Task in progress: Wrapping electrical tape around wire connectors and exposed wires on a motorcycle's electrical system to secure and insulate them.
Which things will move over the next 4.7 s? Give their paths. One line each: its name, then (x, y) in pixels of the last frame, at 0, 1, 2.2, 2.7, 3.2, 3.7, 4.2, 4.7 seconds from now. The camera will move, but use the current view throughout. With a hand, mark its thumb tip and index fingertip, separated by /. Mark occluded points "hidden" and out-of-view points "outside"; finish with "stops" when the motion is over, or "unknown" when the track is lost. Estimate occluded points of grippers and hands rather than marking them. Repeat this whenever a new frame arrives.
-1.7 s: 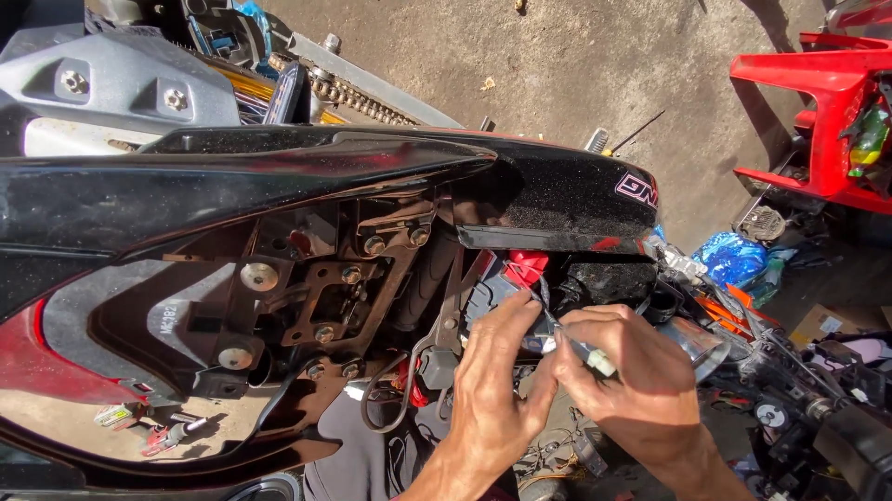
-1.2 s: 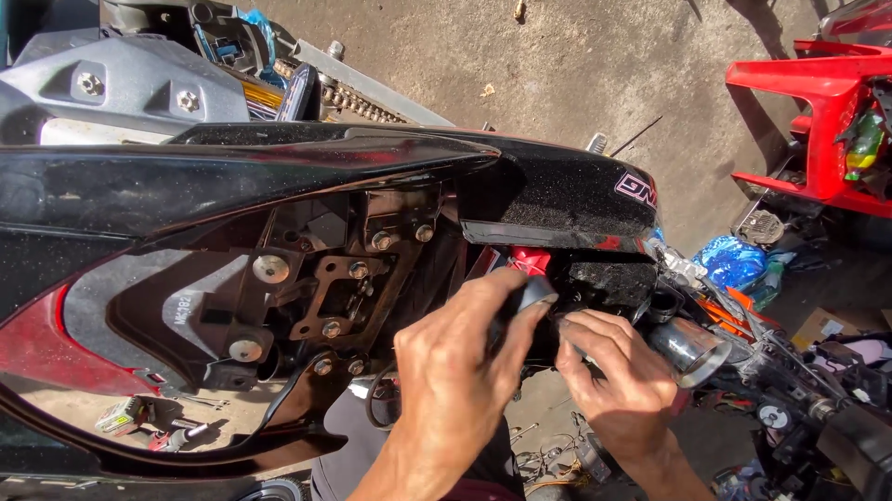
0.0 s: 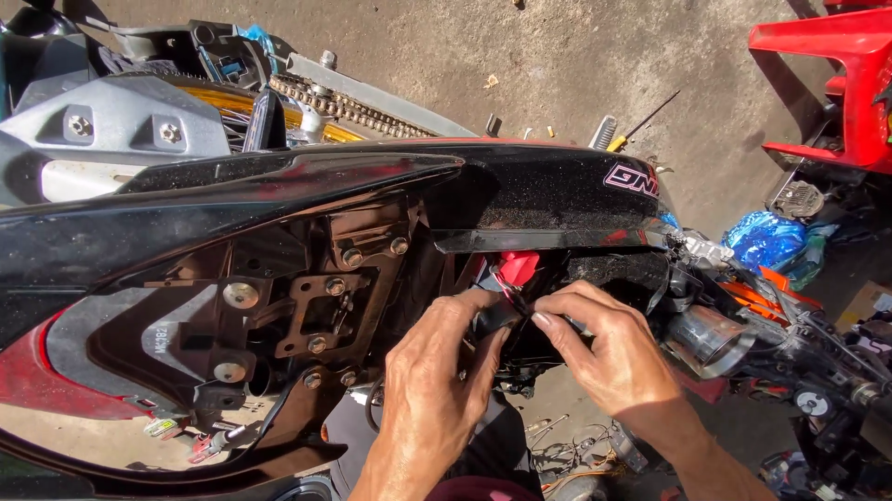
roll of black electrical tape: (492, 317) (523, 285) (477, 321) (464, 315) (471, 290) (472, 279) (468, 311) (433, 306)
wire lead with white connector: (523, 303) hidden hidden (519, 287) hidden hidden hidden (492, 300)
left hand: (503, 329)/(499, 305) (492, 330)/(487, 293) (469, 343)/(447, 300) (463, 331)/(452, 303) (487, 301)/(472, 287) (431, 313)/(448, 257) (460, 309)/(458, 276) (431, 312)/(431, 288)
right hand: (542, 317)/(533, 308) (502, 327)/(526, 344) (495, 320)/(499, 298) (521, 303)/(518, 282) (497, 327)/(497, 311) (456, 339)/(454, 305) (486, 283)/(488, 268) (508, 318)/(515, 320)

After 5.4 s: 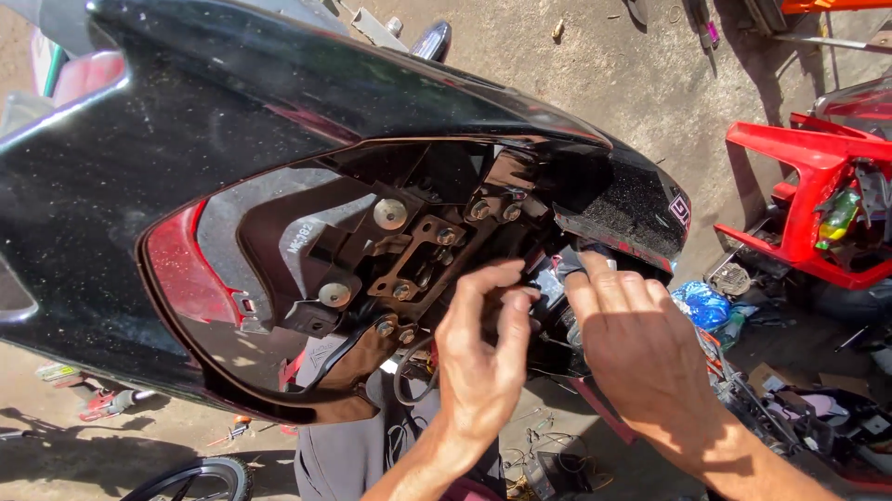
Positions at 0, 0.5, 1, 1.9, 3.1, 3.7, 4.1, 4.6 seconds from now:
roll of black electrical tape: (570, 264) (575, 296) (581, 284) (573, 296) (576, 301) (569, 292) outside outside
wire lead with white connector: (573, 279) (577, 274) (578, 278) (581, 283) (584, 284) (599, 304) (587, 308) (588, 314)
left hand: (525, 299)/(524, 280) (567, 312)/(561, 262) (596, 314)/(622, 298) (565, 321)/(573, 294) (589, 328)/(563, 313) (588, 327)/(549, 297) outside outside
right hand: (583, 298)/(579, 277) (596, 295)/(595, 277) (601, 305)/(603, 307) (607, 297)/(597, 282) (593, 299)/(568, 287) (591, 313)/(581, 300) (578, 318)/(571, 305) (562, 323)/(592, 314)

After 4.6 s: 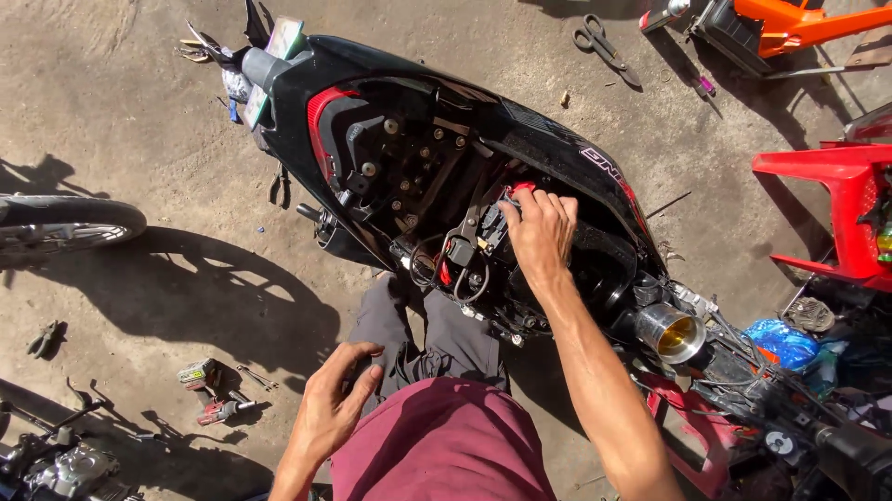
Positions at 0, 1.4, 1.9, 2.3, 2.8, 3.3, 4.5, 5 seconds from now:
wire lead with white connector: (510, 199) (512, 198) (565, 170) (543, 137) (534, 143) (536, 136) (549, 164) (520, 158)
left hand: (380, 369)/(385, 352) (507, 181)/(495, 189) (513, 175)/(505, 182) (513, 179)/(505, 173) (513, 172)/(513, 169) (526, 174)/(509, 184) (522, 177)/(515, 187) (512, 166)/(516, 170)
right hand: (496, 206)/(513, 199) (535, 196)/(545, 183) (538, 190)/(526, 195) (519, 181)/(528, 179) (532, 175)/(530, 178) (534, 181)/(527, 188) (537, 186)/(545, 183) (532, 184)/(536, 184)

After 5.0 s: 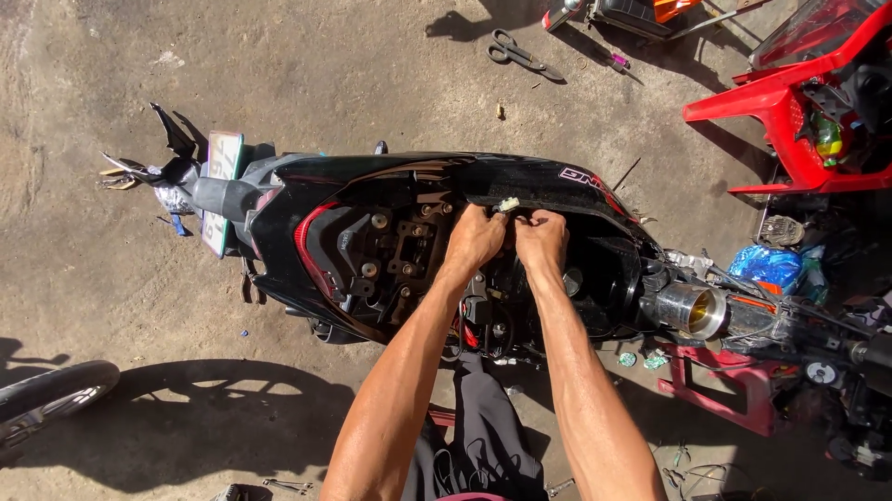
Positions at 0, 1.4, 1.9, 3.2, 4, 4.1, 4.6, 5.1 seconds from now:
wire lead with white connector: (505, 206) (489, 197) (489, 196) (528, 216) (550, 257) (550, 252) (556, 258) (523, 264)
scissors with thin loop handles: (478, 314) (478, 314) (478, 314) (478, 314) (417, 329) (420, 335) (489, 371) (321, 460)
left hand: (500, 217)/(503, 217) (494, 217)/(496, 223) (499, 216)/(497, 215) (524, 222)/(528, 233) (483, 312)/(475, 281) (476, 311)/(468, 285) (478, 421)/(473, 422) (344, 473)/(325, 464)
right hand: (520, 223)/(523, 221) (514, 228)/(507, 230) (515, 225)/(509, 233) (554, 238)/(533, 216) (542, 230)/(524, 218) (540, 230)/(526, 219) (556, 257)/(558, 224) (530, 271)/(529, 258)

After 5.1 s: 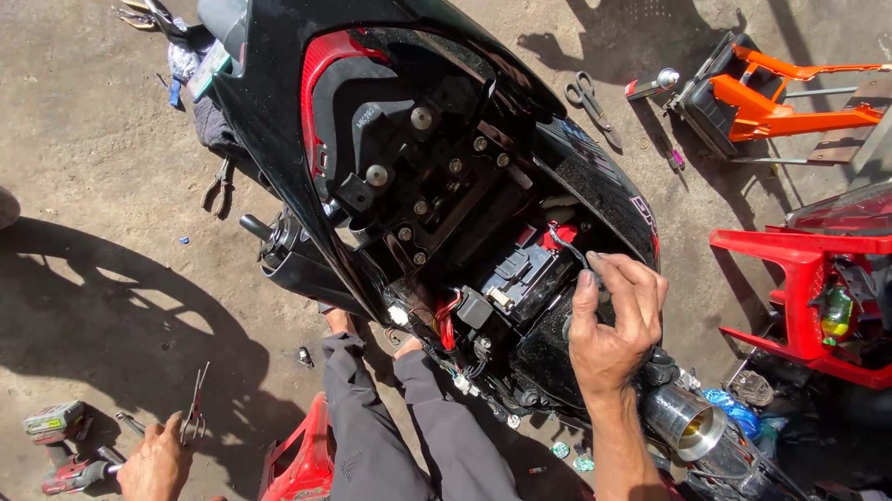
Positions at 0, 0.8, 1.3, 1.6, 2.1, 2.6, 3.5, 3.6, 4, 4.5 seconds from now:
wire lead with white connector: (581, 260) (592, 295) (592, 223) (577, 224) (529, 199) (569, 233) (602, 233) (608, 233) hidden hidden
scissors with thin loop handles: (194, 411) (235, 354) stops
black throttle grip with white end: hidden (503, 217) (459, 358) (399, 432) (322, 411) (259, 388) (329, 429) (366, 406) (575, 234) (563, 240)
left hand: (211, 435)/(194, 415) (503, 214)/(513, 182) (472, 380)/(460, 330) (413, 440)/(412, 419) (320, 416)/(324, 394) (270, 406)/(265, 373) (317, 451)/(348, 408) (374, 429)/(378, 392) (595, 260)/(577, 228) (590, 271)/(564, 236)
right hand: (589, 272)/(591, 257) (563, 288)/(578, 258) (588, 246)/(591, 225) (576, 248)/(582, 212) (539, 215)/(519, 196) (556, 243)/(572, 211) (605, 236)/(617, 236) (605, 235)/(618, 236) (592, 240)/(601, 234) (592, 216)/(601, 231)

